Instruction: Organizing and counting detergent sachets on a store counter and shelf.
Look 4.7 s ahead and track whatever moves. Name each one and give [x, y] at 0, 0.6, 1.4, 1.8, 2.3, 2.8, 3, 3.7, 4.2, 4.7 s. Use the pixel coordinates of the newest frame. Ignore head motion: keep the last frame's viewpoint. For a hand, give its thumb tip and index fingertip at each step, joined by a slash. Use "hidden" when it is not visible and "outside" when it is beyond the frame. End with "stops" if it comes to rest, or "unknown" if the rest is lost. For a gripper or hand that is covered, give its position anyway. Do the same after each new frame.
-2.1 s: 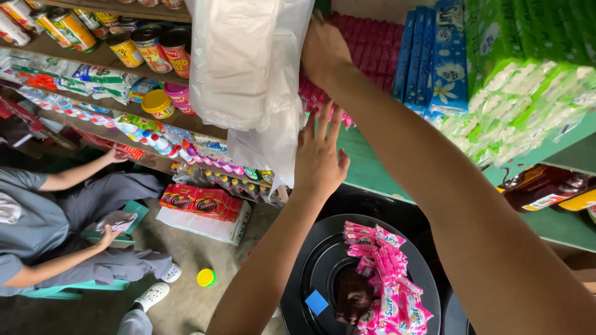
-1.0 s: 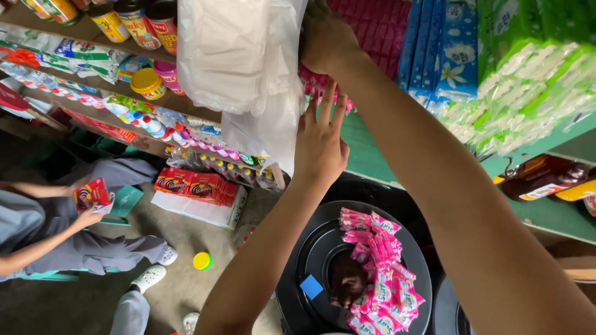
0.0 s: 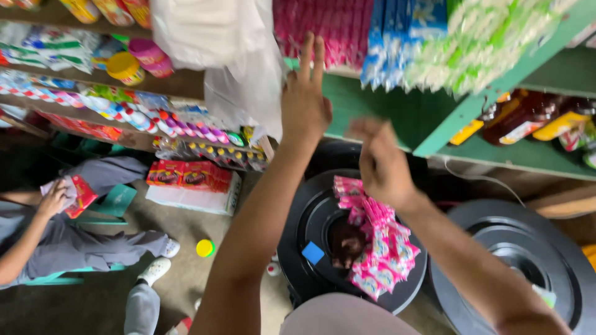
dark brown cloth: [347, 246] [347, 246] [356, 230] [412, 266] [452, 274] [393, 215] [391, 204] [363, 206] [391, 196] [360, 178]
pink Surf detergent sachet: hidden hidden hidden hidden [371, 217] [378, 210] [375, 204] [360, 180] [365, 207] [348, 199]
left hand: [319, 100]/[316, 36] [356, 230]/[355, 212] [357, 225]/[345, 224] [405, 247]/[398, 242] [384, 225]/[366, 215] [374, 218]/[389, 211] [369, 204]/[380, 194] [346, 184]/[367, 180] [359, 196]/[368, 182] [341, 181]/[369, 174]
right hand: [369, 147]/[357, 140] [462, 289]/[462, 275] [430, 278]/[424, 268] [426, 256]/[411, 250] [471, 268]/[453, 260] [394, 231]/[392, 215] [388, 221]/[388, 193] [366, 221]/[370, 194] [397, 207]/[387, 198] [353, 194]/[365, 168]

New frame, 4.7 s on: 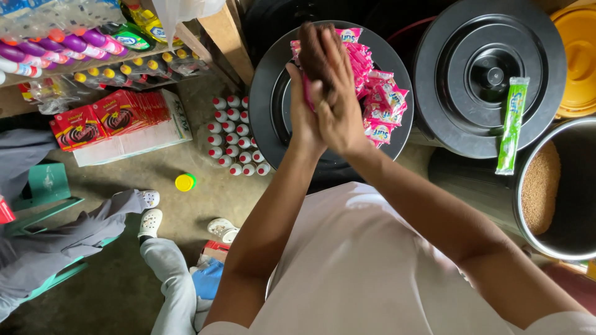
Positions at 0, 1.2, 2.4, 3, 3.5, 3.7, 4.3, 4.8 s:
dark brown cloth: [315, 60] [377, 110] [405, 47] outside outside outside outside outside
pink Surf detergent sachet: [308, 91] [352, 94] outside hidden outside outside outside hidden
left hand: [293, 71]/[325, 47] [330, 85]/[338, 84] [342, 32]/outside outside outside outside outside outside
right hand: [312, 86]/[317, 42] [388, 91]/[374, 92] [392, 60]/[402, 4] outside outside outside outside outside

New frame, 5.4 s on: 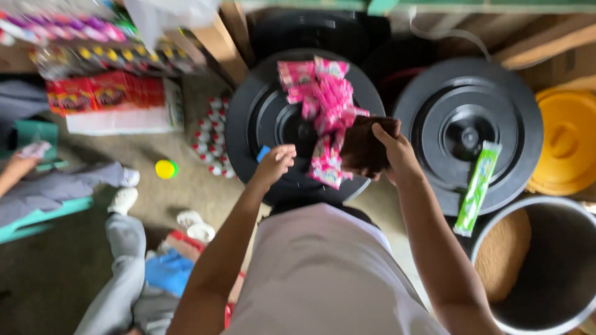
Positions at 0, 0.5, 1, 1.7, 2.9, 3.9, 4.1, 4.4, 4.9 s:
dark brown cloth: [366, 146] [366, 164] [352, 144] [309, 104] [312, 115] [270, 147] [302, 142] [303, 147] [301, 148]
pink Surf detergent sachet: hidden [316, 136] [301, 145] [297, 103] hidden [264, 103] [244, 106] [239, 115] [276, 136]
left hand: [290, 154]/[294, 150] [327, 140]/[310, 135] [302, 141]/[298, 132] [285, 107]/[308, 86] [296, 95]/[322, 81] [225, 101]/[266, 79] [217, 97]/[243, 80] [217, 112]/[240, 102] [277, 150]/[280, 131]
right hand: [379, 126]/[372, 122] [378, 152]/[379, 137] [364, 132]/[359, 126] [301, 107]/[306, 74] [317, 146]/[318, 105] [282, 167]/[269, 143] [316, 136]/[305, 135] [325, 125]/[316, 122] [284, 152]/[286, 137]

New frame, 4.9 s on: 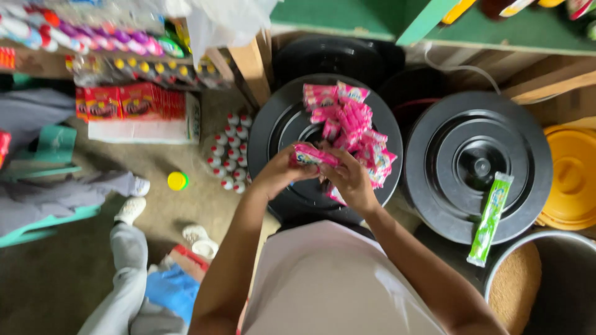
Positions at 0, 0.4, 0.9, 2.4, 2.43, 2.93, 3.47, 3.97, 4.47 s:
dark brown cloth: [328, 167] [306, 170] stops
pink Surf detergent sachet: [314, 155] [313, 88] outside outside outside outside outside hidden hidden
left hand: [315, 168]/[315, 151] [321, 113]/[308, 82] outside outside outside outside outside outside [277, 166]/[280, 158]
right hand: [323, 170]/[324, 156] [314, 121]/[325, 94] outside outside outside outside outside outside [268, 8]/outside

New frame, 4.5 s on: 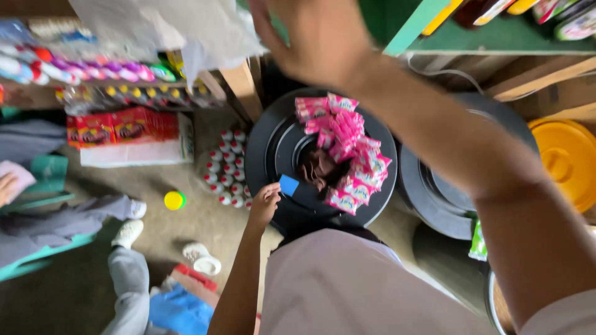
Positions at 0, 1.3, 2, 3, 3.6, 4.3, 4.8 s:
dark brown cloth: [319, 168] [372, 187] [350, 160] [313, 148] [358, 157] [327, 159] [331, 188]
pink Surf detergent sachet: hidden [315, 133] [326, 169] hidden [330, 151] [310, 151] [294, 151]
left hand: [278, 193]/[279, 184] [325, 137]/[309, 128] [311, 156]/[329, 151] [283, 143]/[314, 125] [323, 146]/[328, 130] [312, 146]/[324, 130] [292, 143]/[289, 122]
right hand: [268, 55]/[265, 39] [382, 192]/[376, 171] [352, 167]/[348, 149] [321, 172]/[316, 145] [368, 160]/[358, 138] [328, 178]/[325, 148] [335, 196]/[325, 189]

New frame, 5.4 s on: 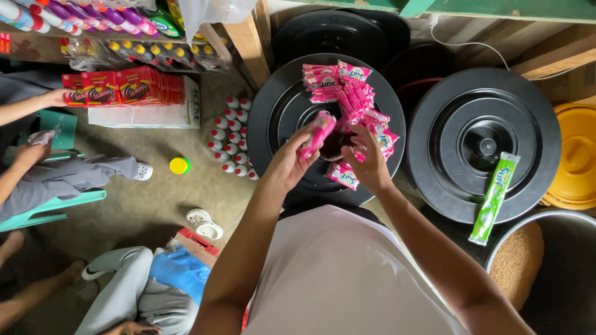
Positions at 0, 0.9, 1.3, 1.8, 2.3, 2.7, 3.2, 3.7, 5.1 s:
dark brown cloth: [335, 146] [324, 162] [324, 162] [324, 162] [324, 162] [324, 162] [324, 162] [324, 162] [335, 127]
pink Surf detergent sachet: [317, 135] [329, 128] [318, 90] outside outside outside outside hidden hidden
left hand: [307, 132]/[316, 124] [318, 138]/[314, 121] [312, 105]/[303, 77] outside outside outside outside outside [316, 124]/[322, 108]
right hand: [346, 148]/[355, 126] [333, 148]/[341, 129] [322, 125]/[329, 97] outside outside outside outside outside [336, 142]/[339, 130]

